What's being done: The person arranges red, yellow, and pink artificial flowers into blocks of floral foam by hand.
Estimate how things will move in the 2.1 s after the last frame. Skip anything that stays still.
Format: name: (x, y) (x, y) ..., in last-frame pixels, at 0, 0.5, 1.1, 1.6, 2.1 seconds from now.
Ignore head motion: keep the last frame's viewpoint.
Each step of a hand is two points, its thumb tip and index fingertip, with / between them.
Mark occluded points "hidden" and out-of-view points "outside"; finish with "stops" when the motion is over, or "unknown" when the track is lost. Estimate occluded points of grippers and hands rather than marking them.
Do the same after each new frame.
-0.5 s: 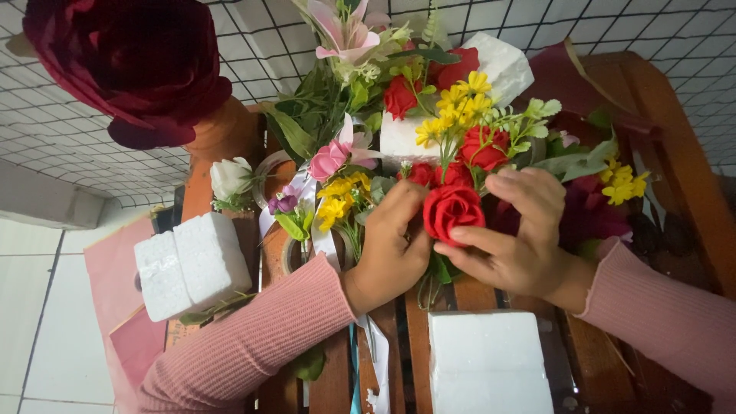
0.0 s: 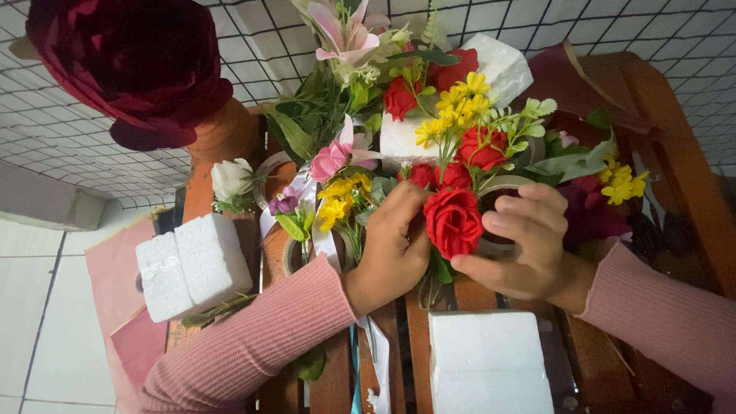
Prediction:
large red artificial rose: (453, 220) (456, 225) (440, 212) (436, 219) (387, 168)
red rose spray with green leaves: (482, 148) (484, 148) (511, 152) (509, 158) (517, 146)
left hand: (435, 208)/(446, 205) (446, 216)/(454, 211) (434, 221)/(439, 194) (446, 241)/(457, 193) (360, 166)/(393, 165)
right hand: (448, 258)/(458, 263) (441, 247)/(447, 240) (467, 224)/(474, 165) (457, 221)/(440, 186) (442, 232)/(424, 226)

